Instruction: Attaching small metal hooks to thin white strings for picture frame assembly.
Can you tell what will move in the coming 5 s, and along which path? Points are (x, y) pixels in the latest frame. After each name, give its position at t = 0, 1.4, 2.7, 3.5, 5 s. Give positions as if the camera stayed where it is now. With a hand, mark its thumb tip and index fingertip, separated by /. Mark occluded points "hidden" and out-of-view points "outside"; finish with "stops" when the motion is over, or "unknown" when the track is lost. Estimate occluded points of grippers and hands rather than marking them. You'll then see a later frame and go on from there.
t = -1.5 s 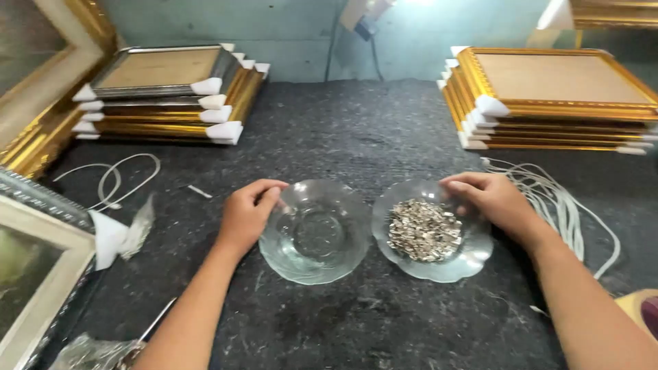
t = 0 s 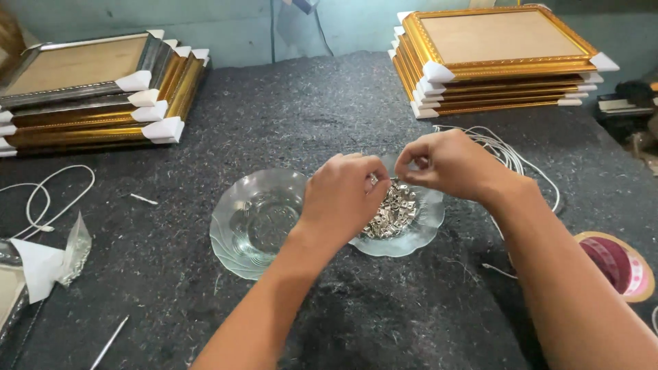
small silver metal hook: (374, 179) (382, 187) (283, 192) hidden hidden
left hand: (381, 183)/(381, 185) (376, 191)/(380, 184) (276, 195)/(276, 188) (325, 145)/(325, 144) (402, 164)/(401, 163)
right hand: (404, 181)/(398, 176) (392, 193)/(403, 192) (407, 183)/(394, 163) (447, 157)/(448, 144) (436, 180)/(433, 182)

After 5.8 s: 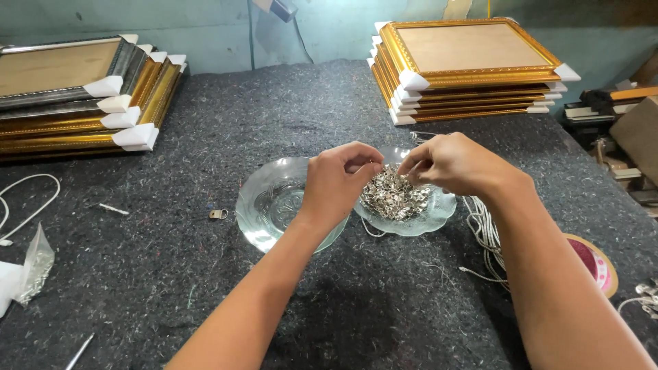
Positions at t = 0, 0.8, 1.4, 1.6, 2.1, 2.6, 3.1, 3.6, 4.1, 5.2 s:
small silver metal hook: hidden (388, 160) (384, 145) (379, 137) (373, 127) (379, 131) (369, 133) (371, 128) (367, 129) (365, 119)
left hand: (376, 168)/(381, 158) (380, 159)/(381, 152) (375, 152)/(375, 148) (370, 146)/(372, 144) (364, 136)/(370, 124) (362, 141)/(369, 136) (366, 133)/(362, 133) (369, 135)/(367, 135) (361, 130)/(363, 131) (358, 118)/(361, 120)
right hand: (414, 179)/(404, 181) (388, 163)/(391, 169) (391, 145)/(391, 152) (388, 133)/(388, 141) (386, 124)/(387, 131) (383, 119)/(382, 124) (372, 130)/(372, 139) (376, 125)/(376, 127) (370, 128)/(372, 133) (369, 120)/(369, 124)

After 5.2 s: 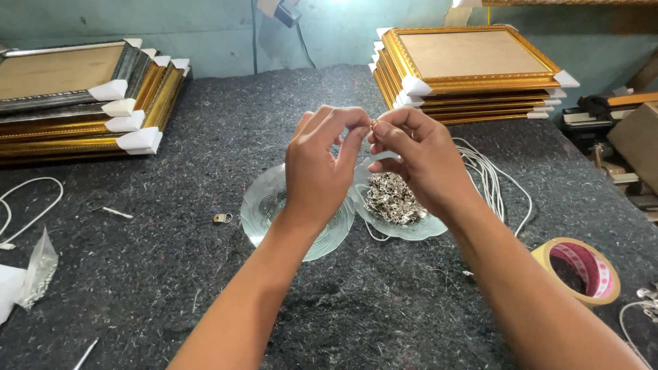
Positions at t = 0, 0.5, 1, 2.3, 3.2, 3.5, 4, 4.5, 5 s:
small silver metal hook: (372, 125) (378, 129) (375, 127) (379, 123) (381, 123) (387, 120) (387, 121) (388, 128) (377, 129)
left hand: (366, 125)/(369, 126) (372, 128)/(375, 130) (368, 128)/(372, 134) (373, 127)/(376, 128) (371, 121)/(378, 127) (368, 121)/(375, 127) (359, 121)/(361, 113) (369, 141)/(362, 125) (365, 135)/(360, 106)
right hand: (376, 126)/(375, 130) (385, 128)/(382, 132) (380, 124)/(372, 130) (387, 121)/(379, 126) (387, 119)/(380, 128) (395, 115)/(385, 127) (392, 118)/(387, 119) (395, 126)/(388, 118) (394, 126)/(386, 115)

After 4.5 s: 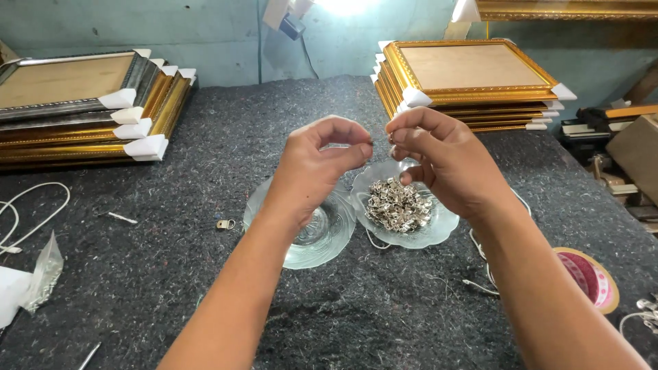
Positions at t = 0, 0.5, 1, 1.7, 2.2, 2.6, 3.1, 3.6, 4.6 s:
small silver metal hook: (391, 138) (380, 138) (376, 141) (383, 126) (386, 124) (391, 130) (388, 132) (387, 128) (378, 124)
left hand: (372, 150)/(365, 135) (368, 144)/(364, 117) (370, 142)/(360, 114) (383, 134)/(373, 130) (379, 124)/(378, 121) (387, 129)/(391, 135) (384, 127)/(382, 142) (384, 132)/(381, 131) (373, 126)/(376, 129)
right hand: (398, 136)/(390, 128) (397, 136)/(388, 126) (382, 141)/(377, 132) (388, 126)/(397, 119) (383, 134)/(395, 122) (380, 145)/(387, 120) (389, 131)/(390, 132) (392, 118)/(388, 125) (380, 130)/(386, 122)

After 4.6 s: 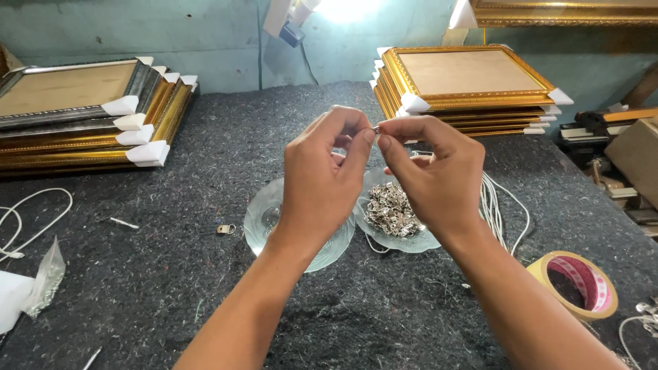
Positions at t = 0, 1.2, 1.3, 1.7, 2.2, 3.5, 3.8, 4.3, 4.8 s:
small silver metal hook: (375, 129) (372, 125) (378, 127) (385, 126) (386, 126) (307, 224) (307, 224) hidden hidden
left hand: (370, 132)/(373, 135) (366, 129)/(365, 139) (372, 133)/(370, 141) (376, 133)/(379, 130) (382, 138)/(379, 135) (248, 108)/(255, 95) (267, 114)/(272, 105) (362, 161)/(367, 148) (357, 160)/(362, 150)
right hand: (377, 136)/(383, 127) (396, 129)/(374, 120) (399, 124)/(378, 120) (393, 119)/(389, 121) (392, 128)/(390, 114) (347, 172)/(345, 164) (408, 141)/(407, 133) (408, 204)/(400, 197) (402, 199)/(405, 199)

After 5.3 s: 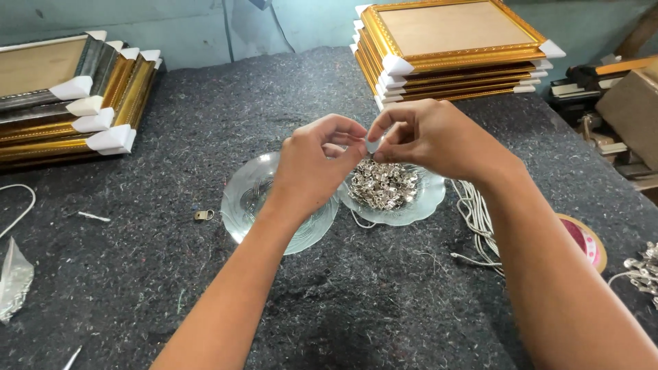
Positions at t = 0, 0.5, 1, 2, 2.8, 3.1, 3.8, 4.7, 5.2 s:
small silver metal hook: (368, 150) (360, 123) (338, 108) (339, 108) (393, 145) (379, 129) (363, 111) (366, 104) (363, 102)
small silver metal clip: hidden hidden hidden (399, 151) (396, 133) (385, 123) (372, 109) (371, 102) (367, 101)
left hand: (363, 149)/(366, 135) (365, 136)/(364, 114) (343, 116)/(342, 108) (343, 116)/(339, 102) (396, 151)/(390, 139) (377, 129)/(375, 125) (359, 116)/(355, 111) (366, 113)/(364, 104) (358, 104)/(356, 103)
right hand: (373, 166)/(371, 149) (395, 126)/(384, 111) (394, 184)/(405, 180) (412, 145)/(394, 143) (401, 128)/(398, 126) (388, 122)/(388, 121) (374, 109)/(379, 108) (376, 103)/(419, 96) (375, 99)/(418, 110)

